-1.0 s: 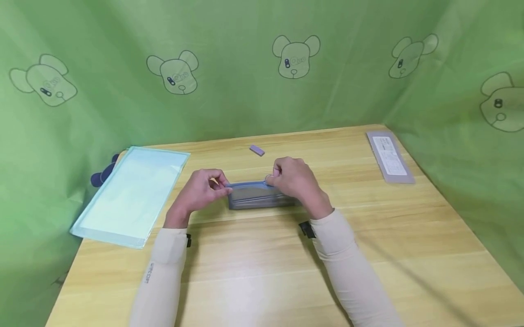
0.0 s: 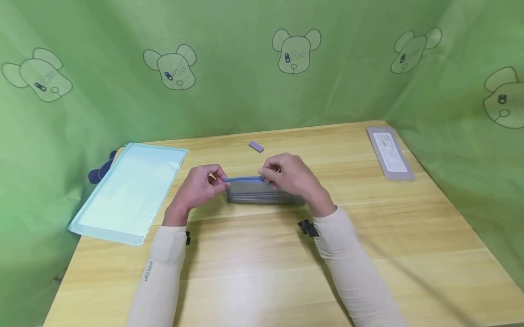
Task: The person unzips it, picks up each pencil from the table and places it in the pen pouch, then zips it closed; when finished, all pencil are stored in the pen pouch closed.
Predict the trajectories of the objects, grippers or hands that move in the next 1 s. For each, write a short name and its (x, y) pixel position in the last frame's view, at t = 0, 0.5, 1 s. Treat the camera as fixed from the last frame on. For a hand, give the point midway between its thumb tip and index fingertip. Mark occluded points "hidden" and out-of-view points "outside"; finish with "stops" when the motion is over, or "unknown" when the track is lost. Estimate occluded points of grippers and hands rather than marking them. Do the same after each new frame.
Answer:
left hand: (241, 185) (235, 184) (230, 184)
right hand: (274, 176) (289, 170) (320, 166)

